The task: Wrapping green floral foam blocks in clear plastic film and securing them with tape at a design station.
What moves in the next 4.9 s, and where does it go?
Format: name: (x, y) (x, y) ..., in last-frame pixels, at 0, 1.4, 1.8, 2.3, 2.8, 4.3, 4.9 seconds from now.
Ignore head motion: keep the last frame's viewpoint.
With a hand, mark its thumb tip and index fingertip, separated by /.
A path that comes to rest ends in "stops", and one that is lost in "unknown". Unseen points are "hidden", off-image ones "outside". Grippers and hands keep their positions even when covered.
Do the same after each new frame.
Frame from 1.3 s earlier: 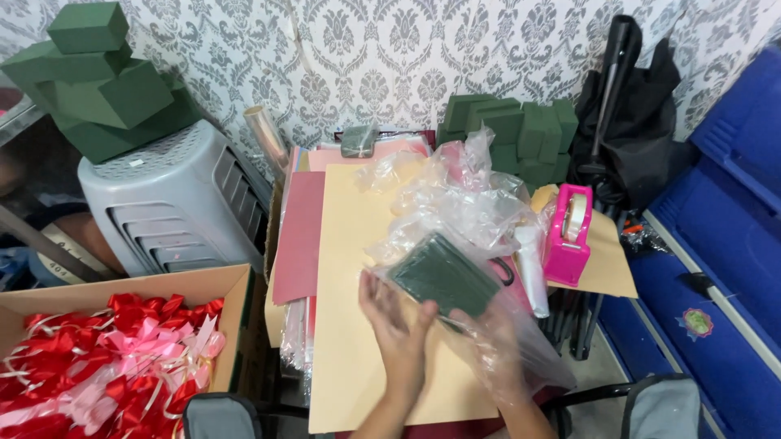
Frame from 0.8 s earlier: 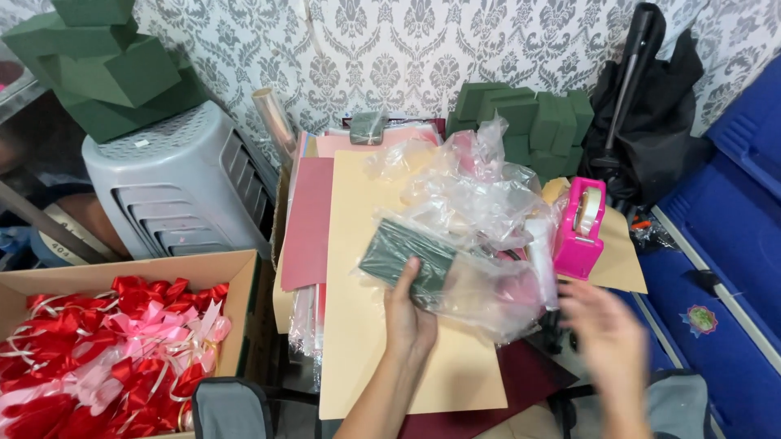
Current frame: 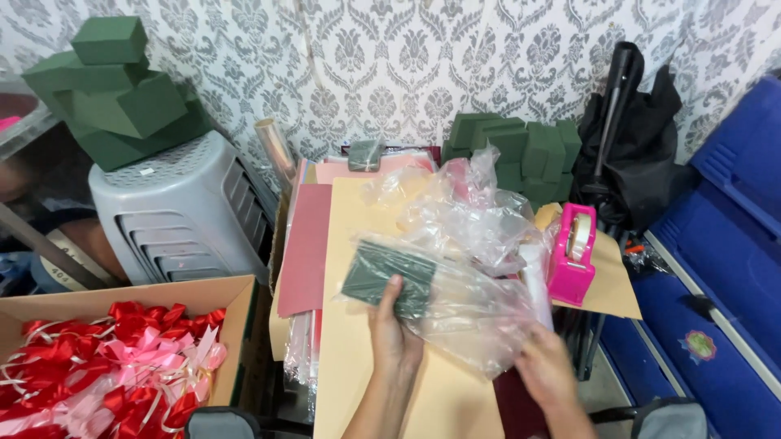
green foam block in clear plastic: (388, 279) (479, 274) (470, 293) (446, 300) (431, 308) (424, 350) (412, 315)
left hand: (399, 278)/(391, 266) (479, 317)/(458, 280) (441, 319)/(454, 308) (449, 325)/(433, 274) (428, 315)/(454, 291) (411, 370)/(426, 326) (415, 319)/(391, 306)
right hand: (510, 334)/(509, 317) (471, 324)/(453, 286) (471, 322)/(446, 289) (469, 279)/(459, 284) (473, 295)/(463, 271) (449, 313)/(412, 279) (429, 322)/(419, 311)

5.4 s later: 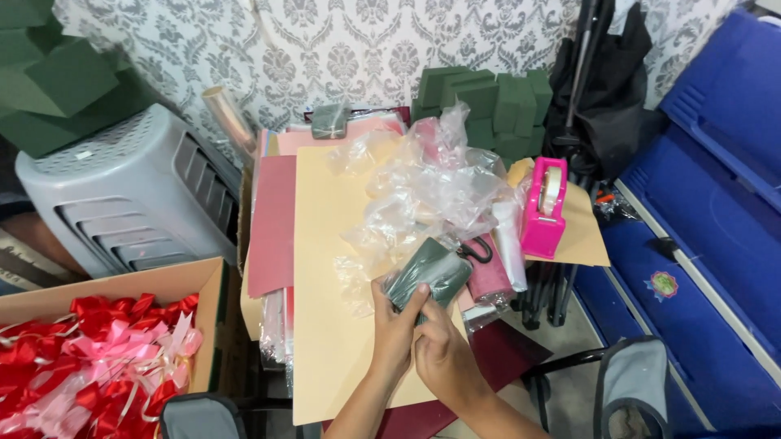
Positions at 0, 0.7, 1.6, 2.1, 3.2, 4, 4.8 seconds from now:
green foam block in clear plastic: (428, 279) (475, 281) (535, 262) (550, 251) (518, 246) (455, 223) (441, 285)
strip of clear tape: hidden hidden (540, 279) (584, 273) hidden hidden hidden
left hand: (422, 286)/(402, 278) (482, 272)/(456, 264) (536, 234)/(508, 218) (558, 232)/(540, 232) (514, 255)/(495, 216) (441, 218)/(418, 190) (438, 298)/(421, 265)
right hand: (430, 330)/(424, 333) (493, 285)/(487, 276) (533, 298)/(530, 303) (568, 261)/(571, 258) (455, 340)/(464, 341) (475, 337)/(480, 342) (446, 250)/(450, 224)

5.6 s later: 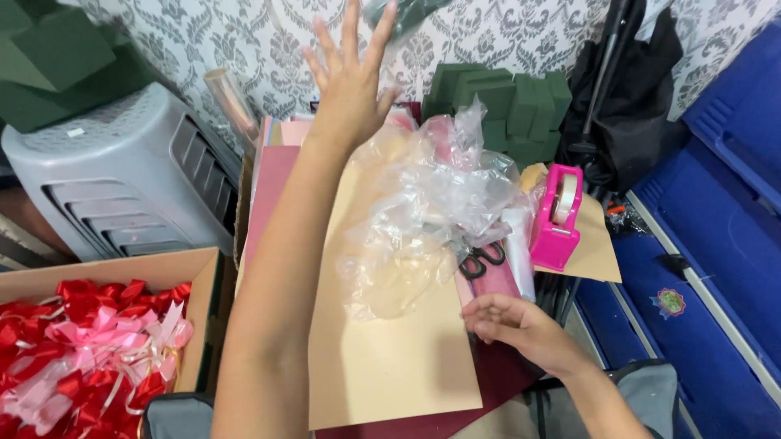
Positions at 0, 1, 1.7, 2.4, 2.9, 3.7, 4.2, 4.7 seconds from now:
green foam block in clear plastic: (405, 12) (378, 106) stops
green foam block: (541, 104) (541, 104) (541, 104) (541, 104) (541, 104) (555, 117) (570, 167) (457, 269)
clear plastic bag: (390, 232) (419, 234) (387, 275) (402, 300) (389, 263) (380, 273) (399, 224) (410, 247)
left hand: (394, 89)/(397, 25) (395, 221)/(392, 223) (400, 291)/(374, 274) (359, 285)/(349, 285) (349, 272)/(344, 240) (359, 279)/(354, 257) (377, 236)/(373, 177) (418, 303)/(479, 239)
right hand: (477, 325)/(466, 318) (458, 252)/(479, 202) (439, 284)/(438, 276) (457, 269)/(458, 268) (466, 206)/(473, 190) (554, 125)/(575, 124) (610, 186)/(585, 174) (480, 296)/(497, 268)

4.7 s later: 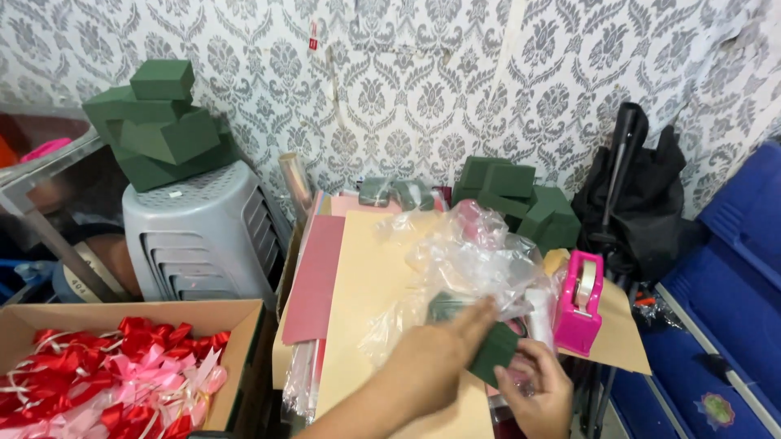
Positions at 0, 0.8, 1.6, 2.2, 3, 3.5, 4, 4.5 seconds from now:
green foam block: (476, 338) (445, 326) (453, 334) (431, 343) (368, 324) (393, 299) (452, 278) (442, 307)
clear plastic bag: (433, 311) (457, 331) (457, 351) (446, 366) (402, 335) (409, 327) (447, 324) (436, 310)
left hand: (437, 364)/(496, 309) (423, 391)/(398, 345) (460, 391)/(389, 302) (451, 359)/(409, 314) (381, 321)/(362, 307) (411, 305)/(379, 271) (455, 349)/(450, 326) (454, 363)/(458, 362)
right hand: (498, 370)/(515, 344) (481, 355)/(462, 338) (487, 380)/(483, 350) (484, 385)/(481, 360) (529, 356)/(535, 326) (534, 355)/(543, 323) (451, 306)/(456, 307) (446, 354)/(413, 337)

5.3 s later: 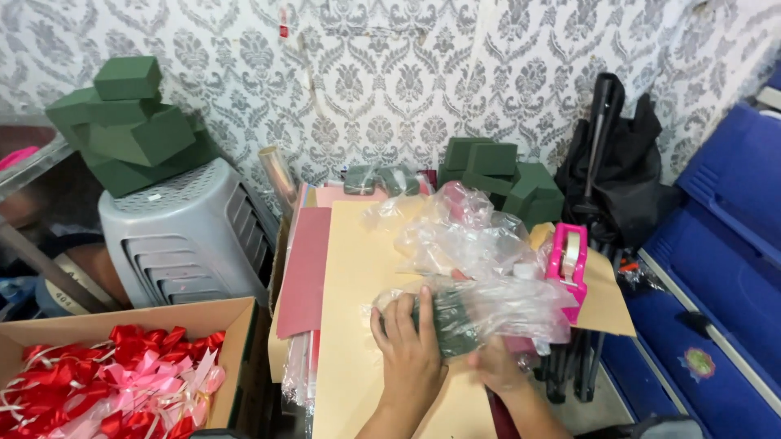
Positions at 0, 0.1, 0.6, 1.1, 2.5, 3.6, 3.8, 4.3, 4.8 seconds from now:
green foam block: (433, 323) (426, 325) (444, 342) (454, 346) (414, 349) (460, 335) (467, 334) (488, 331) (523, 337)
clear plastic bag: (494, 311) (485, 311) (499, 318) (493, 325) (431, 341) (460, 335) (467, 334) (490, 334) (526, 340)
left hand: (429, 346)/(422, 292) (422, 326)/(430, 293) (441, 385)/(442, 305) (420, 325)/(438, 327) (418, 374)/(405, 337) (462, 332)/(449, 310) (473, 330)/(448, 315) (494, 327)/(472, 309) (529, 325)/(500, 301)
right hand: (469, 353)/(457, 287) (445, 325)/(447, 275) (471, 303)/(462, 318) (481, 331)/(477, 318) (441, 330)/(427, 319) (483, 338)/(492, 317) (482, 340)/(498, 318) (519, 355)/(541, 323) (568, 271)/(577, 283)

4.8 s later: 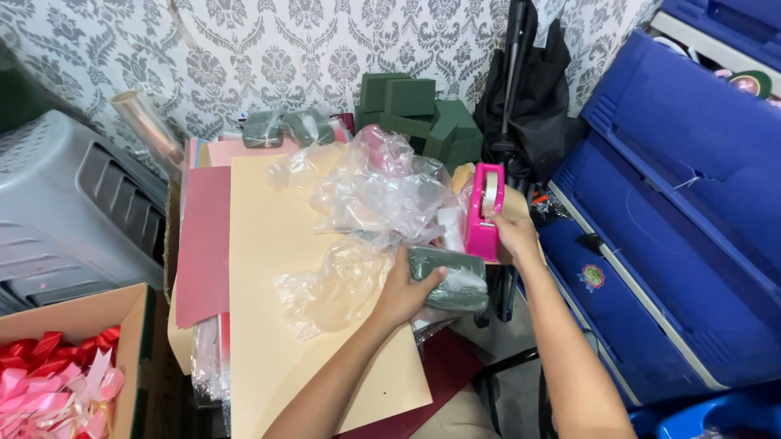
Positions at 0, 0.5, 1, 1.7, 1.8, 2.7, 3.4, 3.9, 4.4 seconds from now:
green foam block: (447, 279) (472, 267) (473, 269) (464, 393) (470, 389) (391, 231) (359, 203) (377, 116) (306, 116)
clear plastic bag: (449, 282) (474, 271) (477, 269) (469, 398) (474, 396) (398, 233) (366, 202) (381, 109) (309, 111)
strip of clear tape: (489, 210) (486, 293) (484, 285) hidden hidden hidden hidden hidden hidden
left hand: (451, 268)/(424, 247) (471, 257)/(450, 240) (470, 251)/(441, 237) (465, 389)/(454, 339) (465, 384)/(455, 346) (388, 241)/(349, 195) (346, 189)/(304, 150) (360, 98)/(275, 18) (292, 99)/(237, 65)
right hand: (487, 207)/(495, 218) (489, 304)/(485, 312) (478, 299)/(489, 309) (484, 226)/(483, 244) (483, 234)/(484, 250) (374, 381)/(389, 395) (396, 366)/(413, 364) (389, 283)/(381, 335) (449, 381)/(406, 394)

